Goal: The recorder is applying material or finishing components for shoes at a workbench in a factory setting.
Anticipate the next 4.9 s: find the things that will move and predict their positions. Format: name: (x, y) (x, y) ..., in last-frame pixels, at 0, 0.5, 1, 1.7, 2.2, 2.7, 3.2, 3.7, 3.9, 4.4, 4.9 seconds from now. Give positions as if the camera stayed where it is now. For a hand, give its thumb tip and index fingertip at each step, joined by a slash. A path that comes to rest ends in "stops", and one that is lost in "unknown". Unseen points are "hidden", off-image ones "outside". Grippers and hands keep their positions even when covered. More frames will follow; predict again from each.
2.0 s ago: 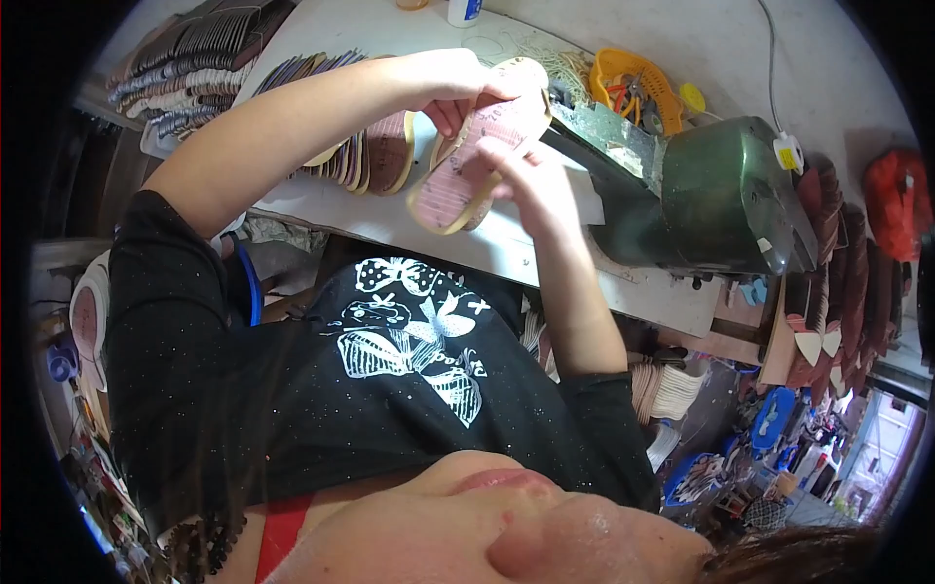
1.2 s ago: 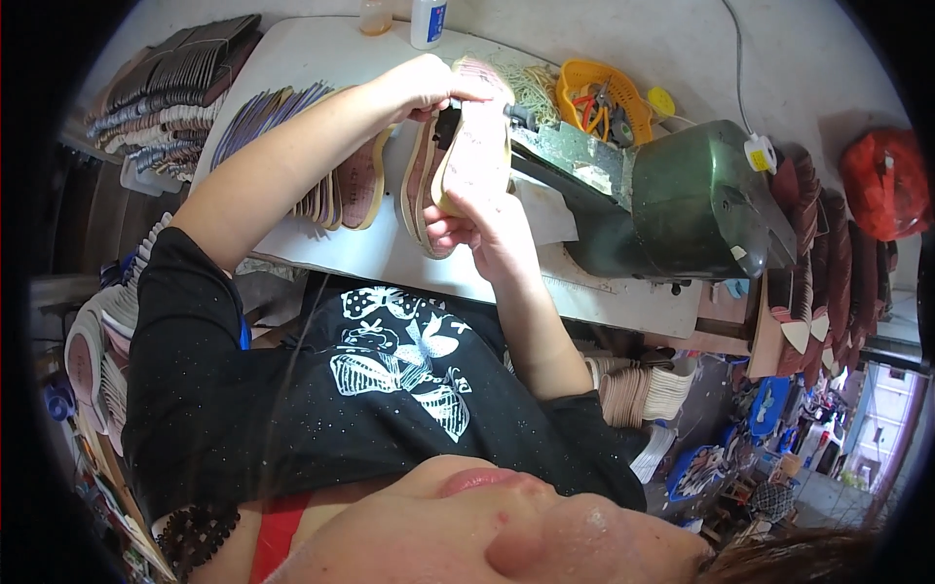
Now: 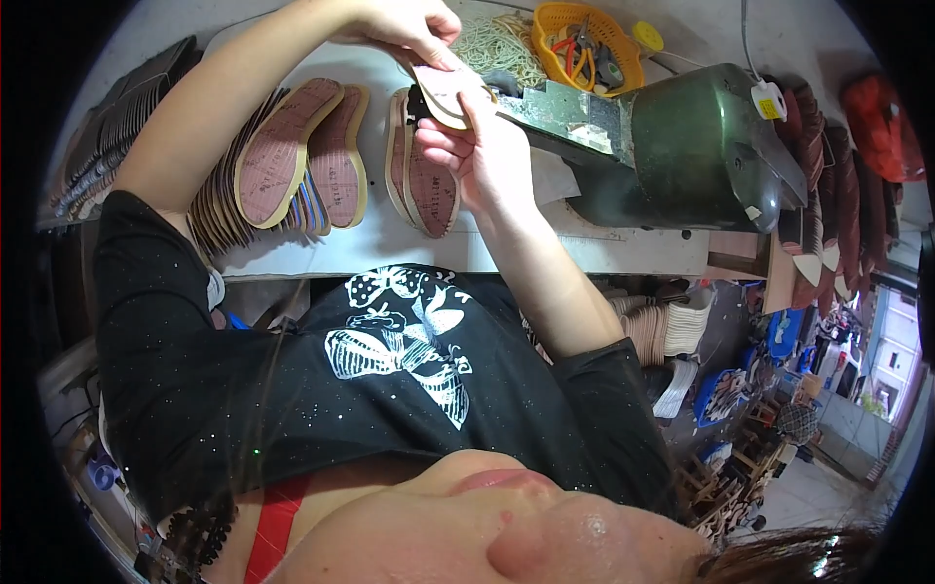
pink insole with tan edging: (443, 85) (386, 87) (370, 145) (478, 138) (385, 159) (352, 173) (392, 135) stops
pink insole with tan edging: (280, 150) (280, 150) (280, 150) (280, 150) (280, 150) (280, 150) (281, 122) (337, 138) (343, 176) (356, 180) (409, 177)
left hand: (445, 71)/(429, 60) (435, 80)/(410, 77) (432, 98)/(411, 105) (469, 66)/(419, 81) (379, 53)/(392, 58) (326, 88)/(354, 95) (300, 148)/(258, 109) (265, 167)/(252, 117) (311, 124)/(325, 105) (333, 136)/(338, 114) (415, 192)/(396, 156)
right hand: (472, 92)/(444, 101) (480, 83)/(449, 87) (477, 81)/(450, 90) (507, 153)/(498, 163) (399, 221)/(398, 223) (380, 260)/(386, 238) (391, 233)/(394, 185) (386, 231)/(385, 205) (403, 264)/(396, 241) (432, 282)/(427, 273) (456, 152)/(476, 119)

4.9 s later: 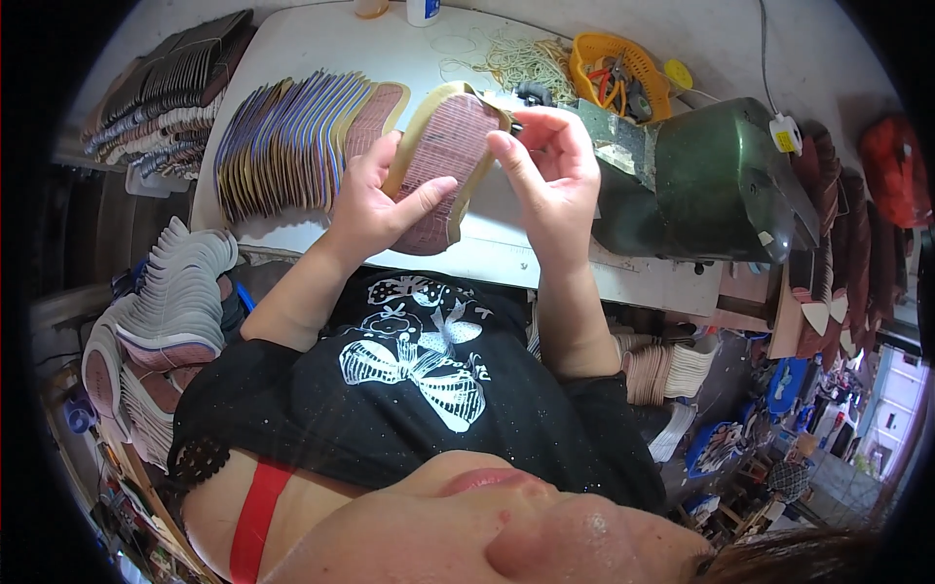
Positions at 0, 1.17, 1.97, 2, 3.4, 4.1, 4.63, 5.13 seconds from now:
pink insole with tan edging: (443, 164) (369, 141) (383, 141) (382, 141) (429, 132) (474, 121) (454, 125) (461, 119)
left hand: (445, 180)/(432, 145) (326, 98)/(345, 86) (341, 98)/(357, 87) (341, 99)/(358, 87) (452, 145)/(428, 100) (498, 75)/(477, 58) (464, 71)/(463, 65) (471, 109)/(461, 77)
right hand: (491, 145)/(513, 119) (442, 226)/(443, 217) (453, 199)/(456, 194) (454, 199)/(457, 194) (436, 183)/(436, 181) (486, 136)/(473, 140) (503, 121)/(458, 145) (458, 160)/(447, 178)

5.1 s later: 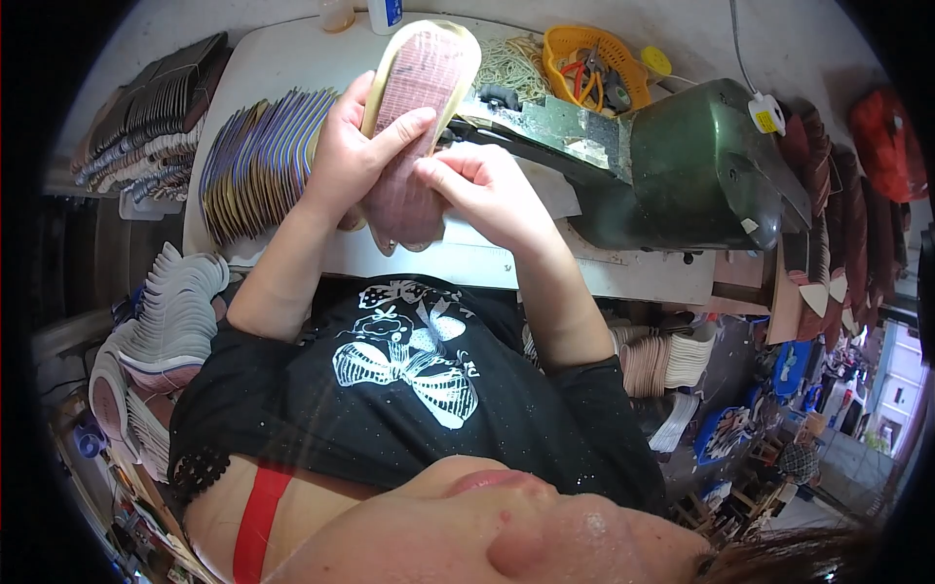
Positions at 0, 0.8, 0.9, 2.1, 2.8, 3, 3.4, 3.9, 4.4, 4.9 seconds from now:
pink insole with tan edging: (413, 134) (439, 134) (438, 134) (451, 112) (415, 93) (392, 126) (445, 166) (459, 139) (468, 108) (454, 97)
left hand: (430, 120)/(420, 88) (475, 79)/(464, 71) (475, 77)/(465, 70) (474, 59)/(440, 56) (456, 90)/(426, 79) (448, 100)/(405, 101) (469, 110)/(427, 147) (462, 99)/(428, 117) (463, 60)/(413, 57) (470, 96)/(465, 82)
right hand: (421, 172)/(414, 190) (456, 150)/(441, 153) (458, 149)/(442, 151) (435, 161)/(420, 164) (476, 107)/(444, 116) (482, 104)/(453, 106) (435, 185)/(428, 174) (457, 180)/(446, 168) (465, 130)/(450, 128) (473, 115)/(451, 118)

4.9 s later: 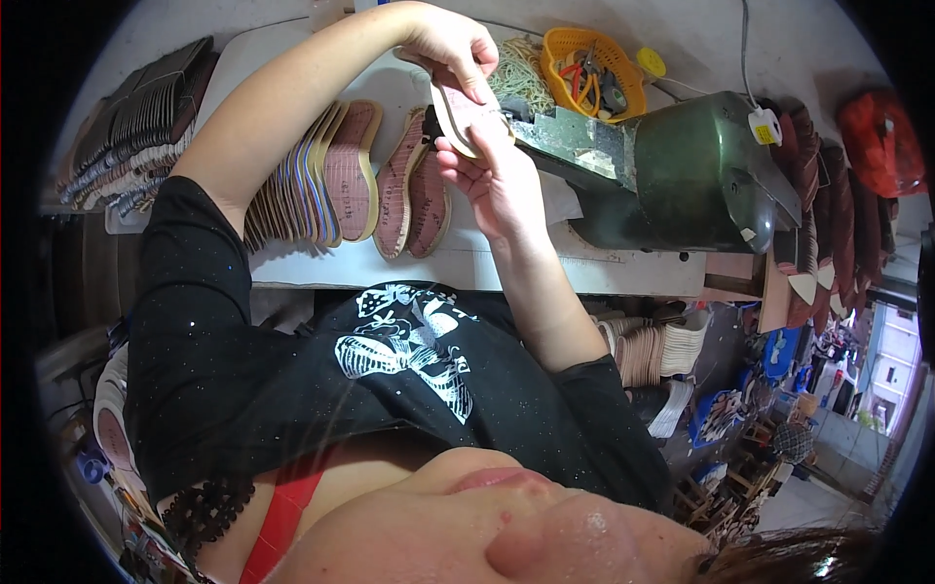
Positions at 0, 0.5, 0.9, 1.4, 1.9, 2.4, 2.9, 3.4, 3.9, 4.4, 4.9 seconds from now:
pink insole with tan edging: (463, 105) (451, 106) (438, 106) (388, 162) (487, 178) (483, 143) (409, 178) (423, 190) (432, 187) (457, 153) (469, 118)
left hand: (479, 104)/(472, 89) (467, 104)/(449, 90) (455, 103)/(431, 98) (455, 116)/(424, 122) (481, 106)/(442, 134) (482, 71)/(438, 91) (422, 145)/(436, 131) (446, 178)/(440, 176) (455, 179)/(447, 168) (458, 83)/(442, 79) (480, 59)/(459, 72)
right hand: (486, 126)/(461, 127) (488, 128)/(459, 123) (495, 122)/(465, 115) (499, 112)/(470, 114) (493, 214)/(479, 202) (496, 154)/(482, 145) (433, 201)/(434, 197) (470, 208)/(474, 201) (482, 211)/(483, 202) (474, 220)/(448, 218) (492, 161)/(460, 161)

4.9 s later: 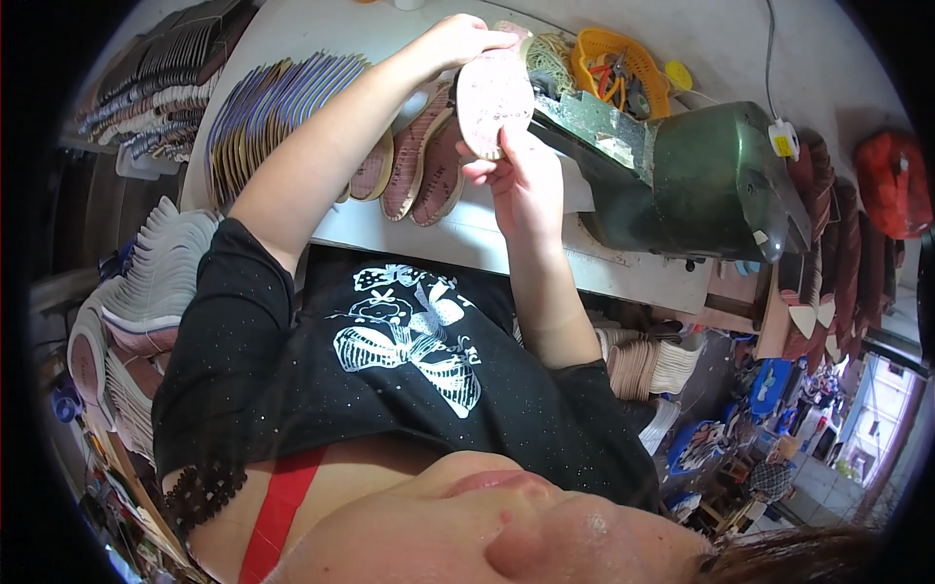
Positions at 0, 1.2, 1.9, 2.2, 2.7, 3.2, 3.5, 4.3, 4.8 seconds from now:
pink insole with tan edging: (494, 93) (438, 130) (421, 135) stops
pink insole with tan edging: (373, 168) (369, 121) (422, 79) (407, 119) (434, 126) (473, 97) (483, 104) (493, 101) (478, 69)
left hand: (512, 43)/(490, 53) (388, 135)/(371, 103) (418, 118)/(397, 128) (402, 73)/(416, 75) (453, 109)/(445, 98) (502, 111)/(474, 72) (502, 63)/(488, 51) (519, 39)/(470, 25) (490, 74)/(477, 52)
right hand: (512, 131)/(480, 128) (439, 178)/(454, 189) (396, 204)/(412, 131) (449, 226)/(439, 170) (442, 152)/(428, 165) (470, 157)/(454, 168) (496, 140)/(481, 143) (475, 139)/(459, 133) (503, 94)/(479, 98)

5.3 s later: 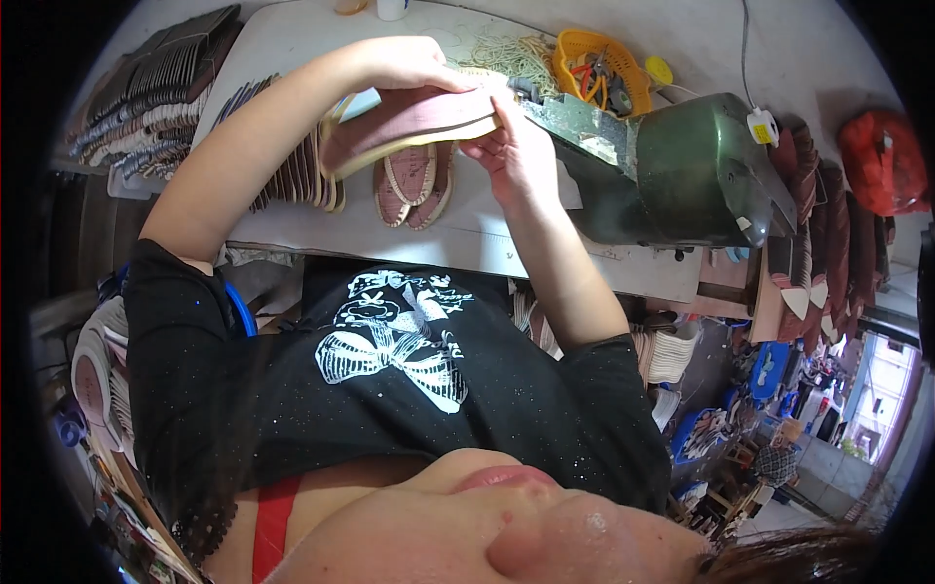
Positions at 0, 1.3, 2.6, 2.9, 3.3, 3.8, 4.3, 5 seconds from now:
pink insole with tan edging: (413, 123) (486, 103) (455, 169) (488, 136) (382, 154) (404, 125) hidden hidden
pink insole with tan edging: hidden hidden hidden hidden (325, 145) (364, 110) (416, 135) (453, 139)
left hand: (474, 94)/(436, 98) (490, 78)/(520, 64) (484, 106)/(447, 127) (502, 82)/(449, 91) (341, 56)/(328, 43) (351, 120)/(340, 122) (408, 85)/(432, 84) (481, 130)/(470, 90)
right hand: (501, 98)/(482, 99) (486, 104)/(469, 106) (491, 129)/(470, 143) (502, 167)/(487, 169) (390, 185)/(398, 166) (360, 204)/(379, 150) (494, 152)/(427, 134) (459, 168)/(450, 174)

